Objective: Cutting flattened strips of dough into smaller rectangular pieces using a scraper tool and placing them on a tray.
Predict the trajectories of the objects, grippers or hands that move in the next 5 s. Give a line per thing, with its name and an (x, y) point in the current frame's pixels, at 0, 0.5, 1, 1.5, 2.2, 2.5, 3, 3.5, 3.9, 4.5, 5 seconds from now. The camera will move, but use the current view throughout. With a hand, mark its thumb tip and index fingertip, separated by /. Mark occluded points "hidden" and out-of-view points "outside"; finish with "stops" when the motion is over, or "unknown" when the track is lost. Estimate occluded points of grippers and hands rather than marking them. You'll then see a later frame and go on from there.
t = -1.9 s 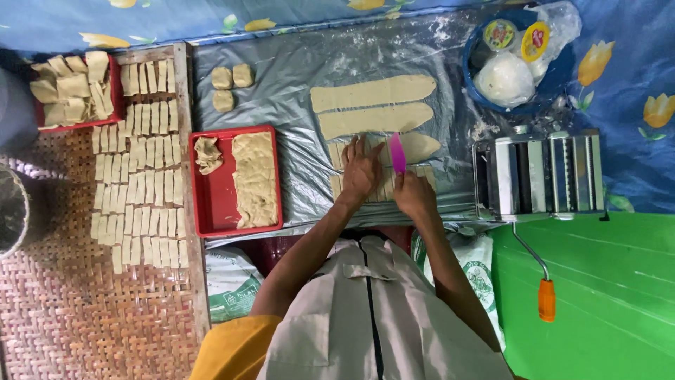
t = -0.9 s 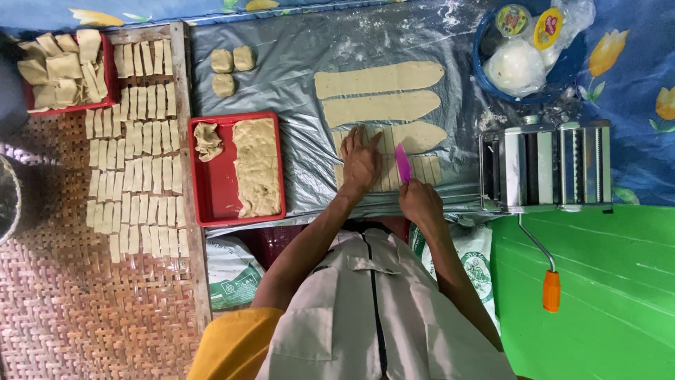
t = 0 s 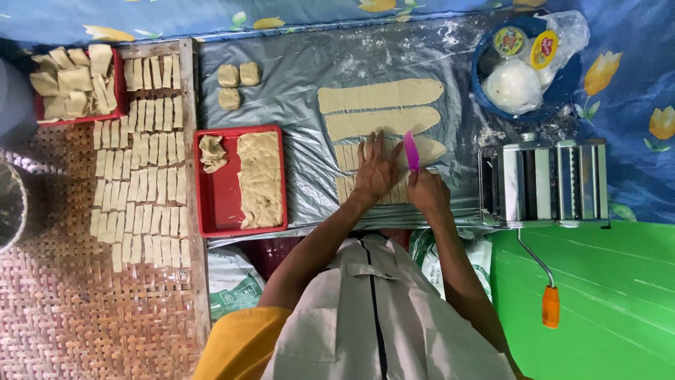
pink plastic scraper: (412, 156) (408, 158) (405, 157) (407, 166) (409, 168) (409, 148) (413, 166) (422, 170) (412, 150) (409, 152) (409, 156)
left hand: (396, 168)/(401, 146) (396, 168)/(399, 148) (398, 169)/(398, 148) (399, 170)/(397, 154) (394, 173)/(395, 154) (390, 176)/(391, 156) (389, 175)/(391, 157) (395, 171)/(399, 156) (400, 162)/(400, 139) stops
right hand: (414, 172)/(417, 181) (408, 174)/(412, 184) (403, 177)/(405, 188) (408, 183)/(409, 195) (405, 187)/(407, 199) (405, 172)/(409, 178) (414, 187)/(413, 199) (424, 182)/(422, 194) (413, 167)/(413, 178) (410, 168)/(411, 179) (403, 180)/(410, 186)

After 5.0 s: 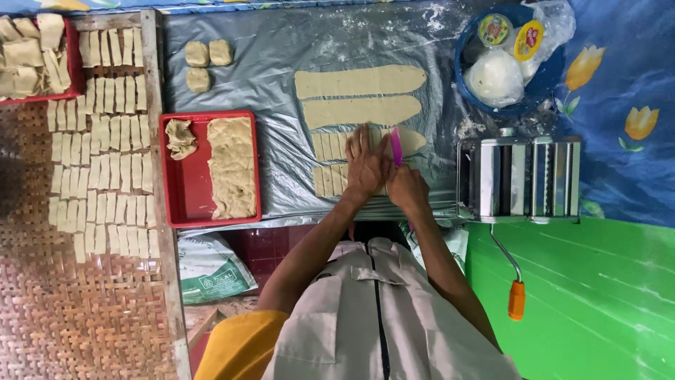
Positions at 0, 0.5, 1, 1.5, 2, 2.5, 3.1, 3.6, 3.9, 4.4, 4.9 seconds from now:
pink plastic scraper: (397, 151) (402, 147) (404, 169) (400, 162) (399, 147) (404, 166) (407, 172) (406, 169) (401, 155) (409, 149) (407, 146)
left hand: (389, 160)/(387, 136) (382, 160)/(380, 141) (383, 163)/(384, 145) (383, 163)/(385, 146) (383, 165)/(384, 147) (387, 166)/(390, 148) (389, 169)/(393, 151) (388, 169)/(393, 154) (388, 170)/(393, 154) (391, 161)/(397, 138) (392, 161)/(396, 140)
right hand: (389, 175)/(397, 182) (396, 168)/(399, 179) (403, 184)/(406, 196) (399, 178)/(401, 192) (394, 166)/(397, 179) (405, 180)/(408, 193) (404, 187)/(411, 200) (408, 183)/(408, 195) (399, 171)/(405, 183) (410, 166)/(411, 173) (405, 164)/(410, 172)

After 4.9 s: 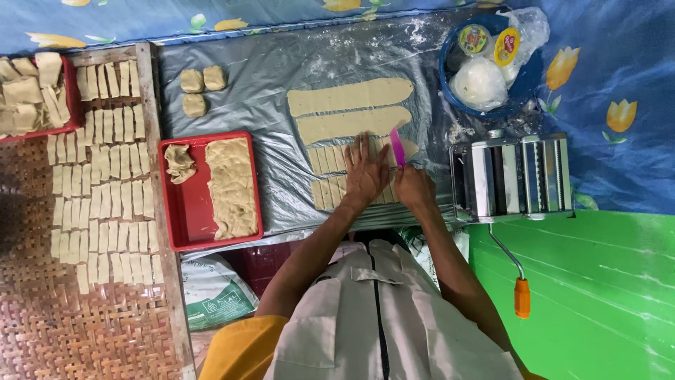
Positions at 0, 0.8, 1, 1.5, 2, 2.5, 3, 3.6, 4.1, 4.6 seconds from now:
pink plastic scraper: (399, 152) (396, 151) (396, 149) (397, 151) (400, 164) (405, 173) (405, 168) (404, 153) stops
right hand: (398, 169)/(404, 177) (397, 168)/(399, 181) (396, 168)/(398, 181) (395, 169)/(396, 183) (401, 180)/(401, 194) (407, 188)/(411, 201) (404, 183)/(408, 194) (404, 170)/(409, 180) stops

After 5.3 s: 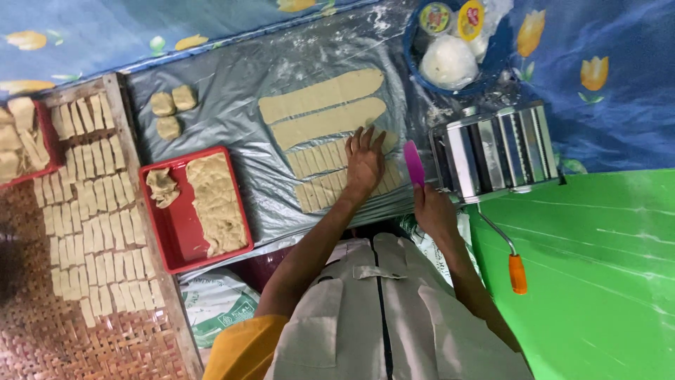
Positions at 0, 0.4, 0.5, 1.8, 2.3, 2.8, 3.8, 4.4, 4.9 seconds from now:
pink plastic scraper: (416, 170) (416, 189) (417, 186) (406, 185) (362, 188) (323, 196) (328, 163) (320, 145) (324, 145)
rounded dough end scrap: (391, 140) (385, 135) (383, 133) (288, 177) (208, 211) (172, 179) hidden hidden hidden
left hand: (380, 154)/(384, 135) (381, 149)/(386, 131) (379, 142)/(382, 131) (286, 175)/(280, 176) (216, 208)/(202, 206) (197, 186)/(194, 185) (204, 182)/(175, 171) (304, 167)/(309, 150) (320, 158)/(316, 144)
right hand: (417, 187)/(421, 198) (416, 206)/(420, 220) (417, 205)/(420, 218) (410, 203)/(409, 212) (366, 204)/(369, 212) (329, 213)/(338, 220) (325, 180)/(334, 185) (321, 159)/(333, 164) (322, 166)/(334, 166)

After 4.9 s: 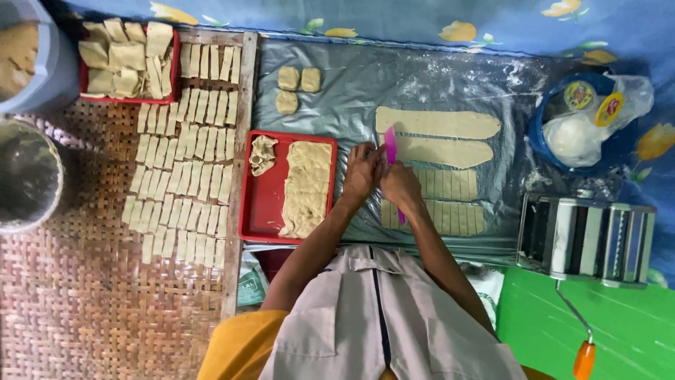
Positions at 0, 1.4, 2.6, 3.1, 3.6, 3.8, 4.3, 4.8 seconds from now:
pink plastic scraper: (391, 152) (428, 184) (399, 178) (373, 182) (366, 182) (363, 181) (362, 183) (370, 182)
thin dough trimming: (381, 145) (379, 141) (264, 147) hidden hidden hidden hidden hidden
left hand: (383, 162)/(385, 149) (379, 140)/(376, 138) (271, 153)/(269, 145) (259, 150)/(252, 139) (267, 147)/(266, 147) (269, 151)/(262, 141) (278, 144)/(262, 139) (266, 144)/(261, 140)
right hand: (383, 170)/(390, 174) (424, 201)/(419, 211) (401, 192)/(402, 202) (377, 198)/(378, 205) (370, 200)/(372, 205) (367, 198)/(369, 204) (368, 199)/(368, 205) (374, 199)/(377, 206)

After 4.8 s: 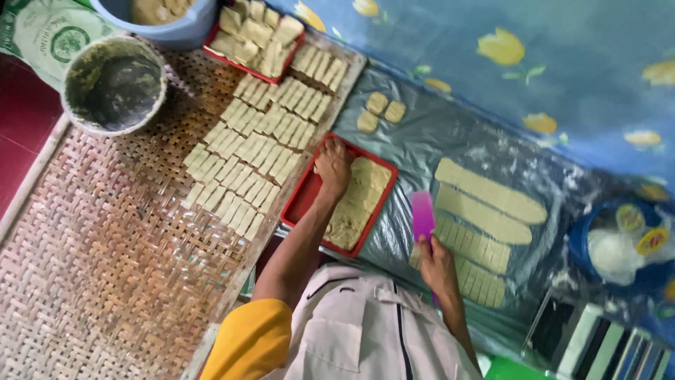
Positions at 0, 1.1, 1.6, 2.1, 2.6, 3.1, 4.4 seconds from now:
pink plastic scraper: (423, 222) (449, 204) (453, 207) (450, 204) (450, 205) (444, 219) (455, 213)
left hand: (340, 154)/(337, 149) (412, 213)/(421, 199) (434, 207)/(440, 194) (440, 206)/(447, 194) (440, 208)/(448, 196) (438, 207)/(447, 193) (443, 226)/(451, 206)
right hand: (422, 239)/(421, 246) (445, 217)/(444, 224) (448, 220)/(445, 227) (443, 220)/(440, 228) (441, 219)/(437, 230) (432, 238)/(430, 246) (456, 226)/(449, 232)

